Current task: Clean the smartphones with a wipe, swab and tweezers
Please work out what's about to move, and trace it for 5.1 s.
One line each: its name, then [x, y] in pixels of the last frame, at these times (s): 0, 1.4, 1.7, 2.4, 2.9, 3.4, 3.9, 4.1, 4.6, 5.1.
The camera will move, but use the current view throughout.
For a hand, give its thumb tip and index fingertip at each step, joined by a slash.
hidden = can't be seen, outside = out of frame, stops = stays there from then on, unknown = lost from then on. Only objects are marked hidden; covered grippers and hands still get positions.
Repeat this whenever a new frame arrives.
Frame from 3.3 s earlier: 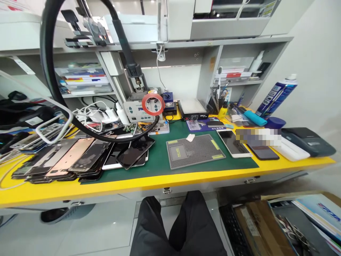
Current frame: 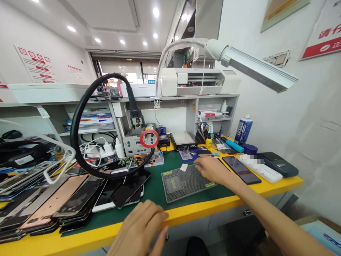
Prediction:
white cleaning wipe: [184, 167] [184, 167] [180, 165] [174, 160] [173, 164] [173, 163] [175, 166] [177, 164] [175, 167] [171, 167]
left hand: [166, 224]/[172, 217] [169, 202]/[172, 193] [168, 201]/[171, 193] [174, 159]/[172, 160] [173, 161]/[171, 163] [171, 160]/[169, 162] [170, 166]/[171, 169] [172, 165]/[172, 167] stops
right hand: [198, 166]/[195, 164] [189, 168]/[186, 169] [183, 163]/[181, 166] [176, 161]/[175, 162] [176, 169]/[169, 156] [175, 161]/[176, 163] [178, 160]/[176, 163] [178, 159]/[176, 163] [178, 160]/[175, 162] [174, 162]/[172, 162]

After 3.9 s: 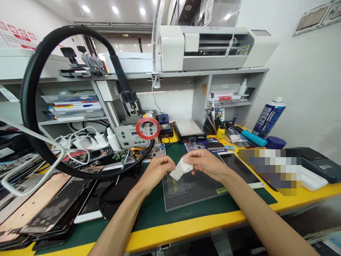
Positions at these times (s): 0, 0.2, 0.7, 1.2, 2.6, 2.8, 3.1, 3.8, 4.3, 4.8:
white cleaning wipe: [181, 169] [183, 166] [180, 169] [175, 170] [175, 163] [175, 162] [174, 161] [172, 172] [176, 171] [189, 162]
left hand: [174, 167]/[175, 171] [176, 166]/[177, 168] [178, 165]/[179, 168] [177, 163]/[179, 167] [175, 159]/[175, 160] [174, 159]/[174, 156] [171, 156]/[172, 154] [173, 161]/[177, 158] [178, 162]/[178, 155] [154, 162]/[152, 158]
right hand: [184, 160]/[182, 163] [184, 159]/[182, 162] [184, 160]/[181, 162] [180, 162]/[176, 161] [184, 160]/[178, 161] [184, 158]/[178, 159] [184, 158]/[180, 159] [185, 156]/[182, 155] [181, 173]/[185, 168] [188, 162]/[185, 156]

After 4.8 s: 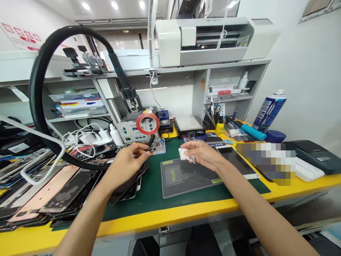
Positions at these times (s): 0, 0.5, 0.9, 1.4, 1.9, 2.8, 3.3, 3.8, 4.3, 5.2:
white cleaning wipe: [185, 154] [186, 155] [186, 154] [182, 159] [186, 164] [189, 160] stops
black smartphone: [129, 182] [136, 173] [136, 171] [146, 159] [172, 157] [176, 161] stops
left hand: [152, 154]/[150, 151] [137, 178]/[131, 174] [140, 176]/[131, 170] [155, 151]/[146, 148] [181, 158]/[167, 153] [132, 202]/[145, 176] [132, 200]/[145, 173] [132, 201]/[145, 176] [129, 206]/[149, 171] [132, 207]/[151, 164]
right hand: [184, 154]/[182, 149] [185, 154]/[181, 149] [185, 153]/[182, 148] [184, 157]/[177, 155] [179, 152]/[183, 160] [181, 151]/[187, 158] [182, 151]/[188, 159] stops

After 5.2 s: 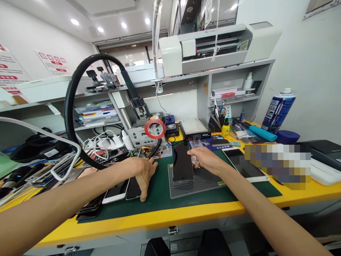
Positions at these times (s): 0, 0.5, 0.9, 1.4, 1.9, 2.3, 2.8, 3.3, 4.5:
white cleaning wipe: [194, 161] [194, 160] [194, 161] [194, 160] [194, 160] [194, 160] [195, 159] [196, 156] [193, 154]
black smartphone: [183, 162] [182, 161] [183, 162] [183, 161] [183, 161] [183, 160] [184, 161] [183, 155] [174, 156]
left hand: [143, 204]/[159, 166] [139, 205]/[160, 168] [143, 205]/[161, 168] [139, 207]/[160, 167] [143, 206]/[159, 168] [143, 205]/[160, 169] [146, 204]/[160, 165] [184, 151]/[182, 153] [175, 146]/[181, 150]
right hand: [188, 153]/[194, 162] [188, 152]/[194, 162] [187, 153]/[194, 160] [187, 153]/[194, 160] [188, 152]/[194, 161] [188, 151]/[195, 160] [189, 153]/[192, 159] [190, 149]/[194, 156] [190, 150]/[188, 143]

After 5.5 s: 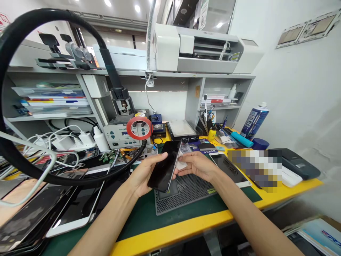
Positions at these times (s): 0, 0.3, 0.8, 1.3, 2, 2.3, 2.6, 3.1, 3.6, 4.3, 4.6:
white cleaning wipe: [181, 162] [181, 161] [179, 160] [180, 159] [182, 156] [181, 154] [176, 161] [171, 169] [174, 165] [174, 166] [171, 177]
black smartphone: [165, 166] [166, 168] [162, 165] [164, 167] [164, 166] [165, 164] [166, 162] [162, 158] [165, 160] stops
left hand: [168, 155]/[173, 160] [169, 156]/[175, 159] [163, 150]/[170, 153] [166, 150]/[174, 158] [164, 148]/[173, 153] [161, 147]/[172, 150] [160, 148]/[170, 148] [156, 146]/[170, 146] [160, 148]/[173, 152] stops
right hand: [178, 160]/[176, 162] [180, 161]/[175, 161] [179, 158]/[172, 158] [182, 157]/[174, 158] [180, 152]/[179, 155] [181, 151]/[181, 152] [173, 159]/[181, 159] [169, 167]/[178, 174] [171, 165]/[183, 169] [172, 165]/[185, 171] [170, 177]/[184, 176]

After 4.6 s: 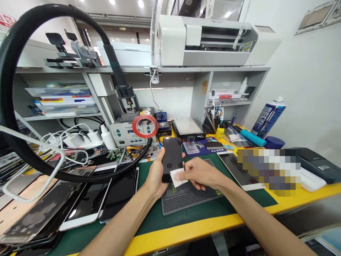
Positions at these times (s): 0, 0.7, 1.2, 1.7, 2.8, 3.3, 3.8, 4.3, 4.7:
white cleaning wipe: [178, 177] [187, 145] [176, 174] [180, 152] [169, 161] [171, 148] [163, 174] [163, 176] [176, 175]
black smartphone: [173, 159] [182, 167] [176, 162] [180, 165] [175, 163] [177, 165] [168, 153] [166, 153] [166, 154]
left hand: [165, 147]/[179, 151] [176, 153]/[193, 161] [170, 149]/[184, 151] [171, 151]/[191, 158] [161, 148]/[182, 153] [161, 148]/[186, 155] [151, 144]/[174, 144] [156, 144]/[176, 145] [158, 145]/[176, 146]
right hand: [176, 177]/[191, 176] [187, 143]/[189, 156] [174, 176]/[176, 158] [178, 151]/[184, 163] [168, 160]/[173, 154] [170, 147]/[176, 148] [163, 176]/[169, 157] [163, 177]/[168, 158] [174, 177]/[181, 166]

